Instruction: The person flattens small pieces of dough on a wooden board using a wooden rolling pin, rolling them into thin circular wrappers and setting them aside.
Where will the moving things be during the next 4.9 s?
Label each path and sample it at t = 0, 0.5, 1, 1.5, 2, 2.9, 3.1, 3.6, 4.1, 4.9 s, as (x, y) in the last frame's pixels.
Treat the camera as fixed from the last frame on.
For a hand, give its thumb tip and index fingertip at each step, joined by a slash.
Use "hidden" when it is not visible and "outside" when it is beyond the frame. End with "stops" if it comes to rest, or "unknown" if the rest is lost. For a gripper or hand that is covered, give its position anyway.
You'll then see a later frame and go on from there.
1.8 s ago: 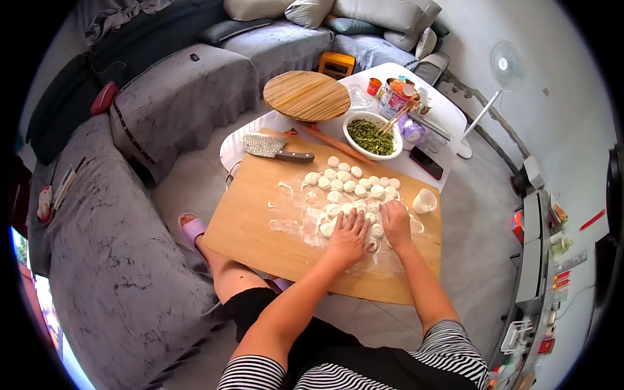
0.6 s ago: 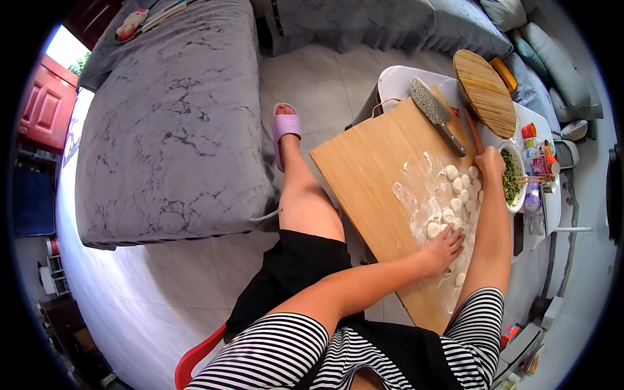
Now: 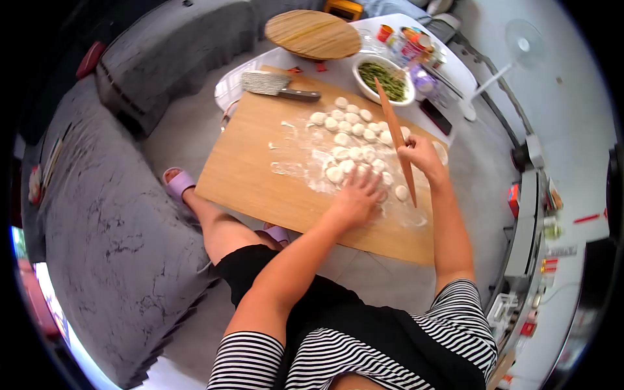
wooden rolling pin: (396, 139) (419, 186) (416, 184) (402, 179) (401, 180) (404, 181) (402, 180) (392, 188) (376, 198) (376, 188)
piece of white dough: hidden hidden hidden hidden hidden hidden hidden (352, 190) (356, 194) (362, 201)
piece of white dough: hidden (393, 197) (393, 197) (393, 197) (393, 197) (382, 198) (385, 186) (381, 183) (376, 180) (376, 180)
left hand: (380, 209)/(383, 183) (362, 178)/(363, 157) (381, 213)/(391, 197) (364, 194)/(369, 181) (343, 176)/(338, 148) (365, 201)/(371, 183) (378, 197)/(375, 181) (369, 204)/(363, 185) (372, 200)/(374, 194) (363, 193)/(354, 181)
right hand: (400, 149)/(404, 148) (417, 207)/(423, 207) (416, 209)/(418, 210) (403, 201)/(407, 199) (403, 201)/(407, 200) (404, 202)/(409, 198) (403, 202)/(408, 199) (398, 211)/(403, 198) (382, 209)/(390, 198) (386, 201)/(394, 193)

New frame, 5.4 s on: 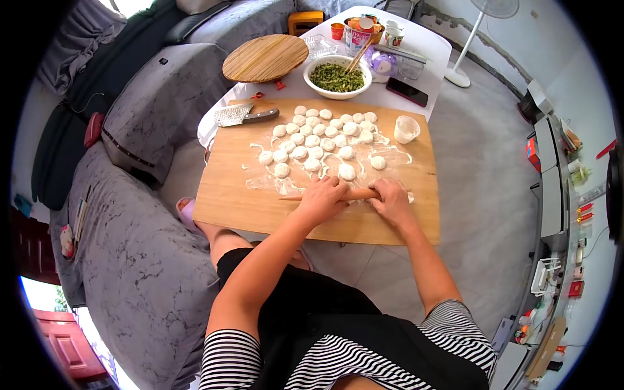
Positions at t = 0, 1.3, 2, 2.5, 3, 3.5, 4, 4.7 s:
left hand: (347, 205)/(342, 190) (330, 193)/(316, 171) (330, 198)/(317, 179) (334, 198)/(323, 181) (331, 195)/(325, 179) (334, 201)/(324, 180) (333, 204)/(325, 179) (341, 202)/(333, 181)
right hand: (368, 200)/(373, 189) (374, 193)/(381, 179) (373, 193)/(379, 183) (374, 194)/(380, 184) (375, 194)/(379, 185) (372, 199)/(376, 190) (366, 202)/(375, 177) (367, 203)/(369, 186)

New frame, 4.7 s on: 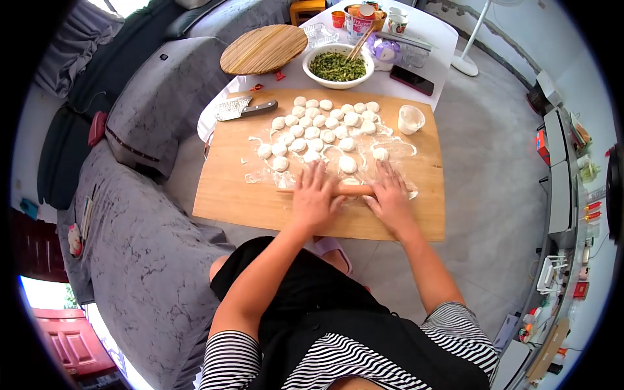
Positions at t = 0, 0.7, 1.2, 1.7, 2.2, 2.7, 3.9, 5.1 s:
left hand: (341, 196)/(332, 174) (324, 200)/(311, 169) (324, 191)/(311, 163) (323, 186)/(310, 160) (323, 211)/(311, 179) (326, 192)/(314, 162) (326, 212)/(320, 182) (326, 198)/(317, 170)
right hand: (368, 197)/(370, 180) (365, 202)/(375, 175) (366, 178)/(380, 154) (371, 182)/(387, 159) (371, 201)/(385, 176) (370, 182)/(383, 159) (379, 197)/(388, 175) (377, 178)/(385, 156)

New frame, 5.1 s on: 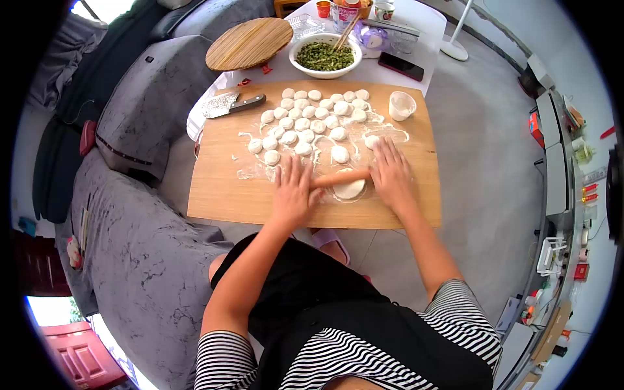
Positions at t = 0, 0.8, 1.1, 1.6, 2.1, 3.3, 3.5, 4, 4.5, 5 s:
wooden rolling pin: (341, 177) (339, 172) (342, 183) (342, 183) (347, 186) (334, 184) (331, 169) (336, 184) (337, 192) (359, 142)
piece of white dough: (348, 185) (348, 185) (348, 185) (348, 185) (350, 191) (332, 180) (332, 180) (332, 180) (332, 180) (336, 185)
left hand: (320, 190)/(308, 162) (320, 187)/(307, 160) (321, 197)/(310, 168) (315, 192)/(306, 167) (355, 202)/(345, 165) (313, 199)/(300, 172) (309, 174)/(294, 149) (315, 203)/(300, 174) (301, 196)/(292, 171) (336, 175)/(324, 166)
right hand: (371, 166)/(377, 144) (370, 161)/(375, 140) (375, 177)/(380, 154) (379, 177)/(385, 156) (376, 187)/(373, 173) (362, 186)/(368, 160) (358, 158)/(365, 133) (364, 184)/(368, 160) (377, 194)/(373, 186) (394, 172)/(396, 162)

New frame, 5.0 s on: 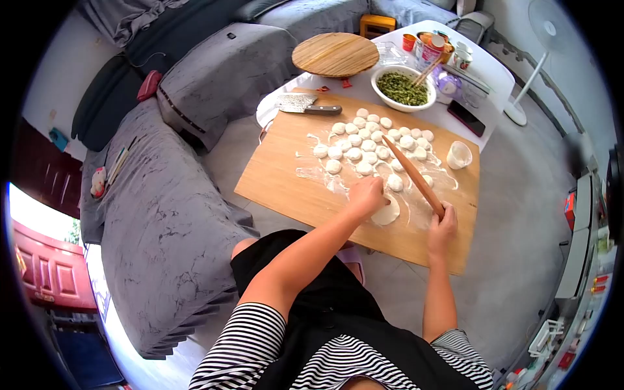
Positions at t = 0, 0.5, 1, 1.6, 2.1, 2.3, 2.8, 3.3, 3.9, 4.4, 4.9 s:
wooden rolling pin: (415, 177) (416, 178) (415, 177) (416, 180) (413, 179) (414, 180) (414, 179) (414, 179) (413, 180) (405, 183) (398, 178)
piece of white dough: (384, 210) (382, 208) (315, 176) (288, 162) stops
piece of white dough: (333, 167) (333, 167) (333, 167) (333, 167) (333, 167) (333, 167) (333, 167) hidden hidden (393, 194) (392, 196)
left hand: (387, 201)/(378, 190) (382, 197)/(376, 192) (305, 163)/(303, 163) (346, 181)/(342, 159) (400, 217)/(401, 187) (397, 214)/(397, 184) (383, 188)/(381, 163) (376, 189)/(389, 177) (407, 220)/(416, 200) (385, 202)/(393, 187) (371, 190)/(374, 183)
right hand: (437, 214)/(442, 205) (436, 214)/(442, 203) (436, 214)/(442, 205) (436, 215)/(442, 205) (435, 214)/(441, 205) (435, 214)/(442, 204) (436, 213)/(442, 204) (436, 215)/(442, 205) (436, 213)/(440, 204) (430, 213)/(436, 203) (420, 206)/(426, 197)

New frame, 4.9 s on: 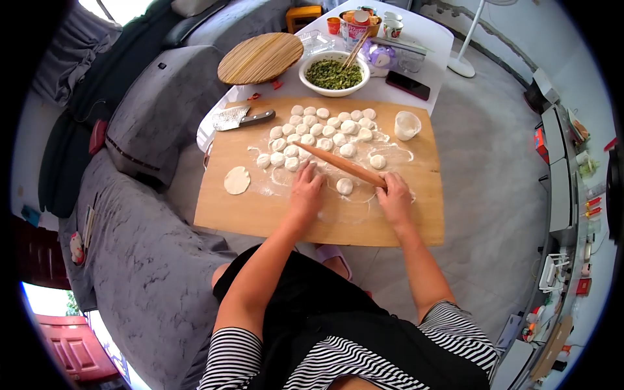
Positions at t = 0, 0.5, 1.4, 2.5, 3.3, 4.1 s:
wooden rolling pin: (346, 167) (335, 179) (330, 175) (302, 121) (319, 146) (347, 183)
left hand: (322, 186)/(323, 178) (313, 184)/(311, 174) (315, 185)/(308, 177) (280, 132)/(269, 132) (296, 151)/(285, 155) (325, 193)/(315, 187)
right hand: (377, 188)/(381, 177) (405, 129)/(402, 123) (358, 143)/(351, 145) (297, 127)/(298, 122) (344, 145)/(343, 137) (374, 190)/(374, 178)

